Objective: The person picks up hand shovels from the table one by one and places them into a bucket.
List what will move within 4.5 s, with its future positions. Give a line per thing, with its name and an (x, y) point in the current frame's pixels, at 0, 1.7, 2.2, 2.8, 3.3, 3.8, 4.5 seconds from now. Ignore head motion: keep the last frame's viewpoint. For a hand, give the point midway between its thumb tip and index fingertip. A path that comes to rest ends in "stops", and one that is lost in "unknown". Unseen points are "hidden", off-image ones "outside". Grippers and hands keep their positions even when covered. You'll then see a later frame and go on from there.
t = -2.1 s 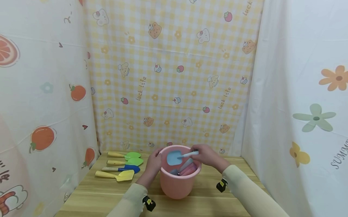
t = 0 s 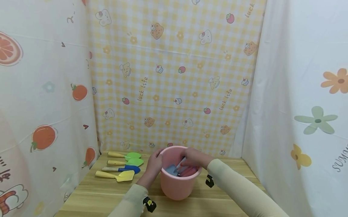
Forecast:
right hand: (178, 166) (180, 165) (181, 164) (190, 149) (195, 151) (194, 152) (193, 153)

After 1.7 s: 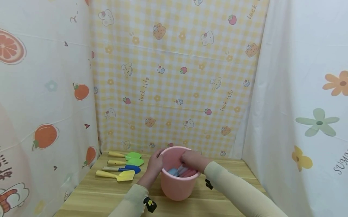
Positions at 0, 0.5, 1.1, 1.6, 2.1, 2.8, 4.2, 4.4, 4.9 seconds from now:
left hand: (162, 152) (162, 152) (162, 152) (162, 152) (162, 151) (162, 151) (129, 154) (119, 161) (110, 171)
right hand: (181, 166) (182, 164) (190, 150) (196, 152) stops

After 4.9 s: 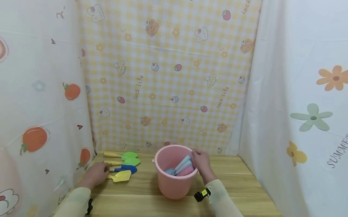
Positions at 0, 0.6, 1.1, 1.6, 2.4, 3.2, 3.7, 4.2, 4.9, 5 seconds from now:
yellow shovel: (113, 177) (113, 177) (113, 177) (113, 178) (114, 177) (118, 170) (121, 162) (123, 159) (128, 152) (130, 151)
left hand: (106, 172) (104, 178) (103, 180) (103, 181) (105, 179) (107, 170) (111, 163) (112, 159) (117, 153) (119, 152)

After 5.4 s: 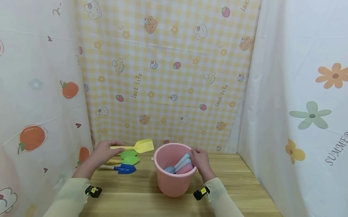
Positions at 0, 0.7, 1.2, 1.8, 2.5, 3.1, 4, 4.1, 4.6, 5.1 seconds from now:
yellow shovel: (134, 148) (147, 147) (155, 151) (160, 158) (163, 164) (166, 166) (169, 168) (169, 168) (164, 167) (164, 166)
left hand: (123, 149) (136, 146) (145, 149) (151, 154) (160, 153) (164, 153) (167, 154) (167, 154) (165, 156) (165, 153)

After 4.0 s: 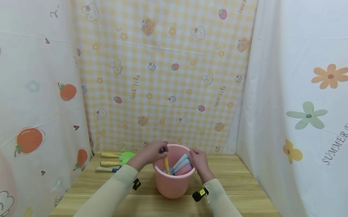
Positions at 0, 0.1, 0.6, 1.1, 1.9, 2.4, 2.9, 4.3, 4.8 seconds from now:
left hand: (166, 155) (165, 156) (164, 158) (164, 154) (140, 149) (117, 162) (108, 169) (106, 175) (107, 172)

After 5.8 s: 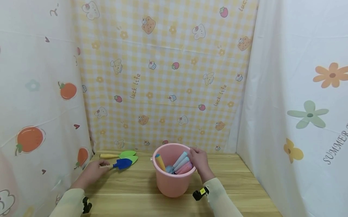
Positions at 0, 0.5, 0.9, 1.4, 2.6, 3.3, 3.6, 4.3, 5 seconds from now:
dark blue shovel with wooden handle: (115, 166) (118, 161) (122, 155) (130, 151) (150, 145) (158, 149) (161, 151) (163, 155) (168, 162)
left hand: (107, 167) (109, 163) (114, 158) (121, 153) (139, 147) (147, 147) (149, 145) (157, 142) (166, 146)

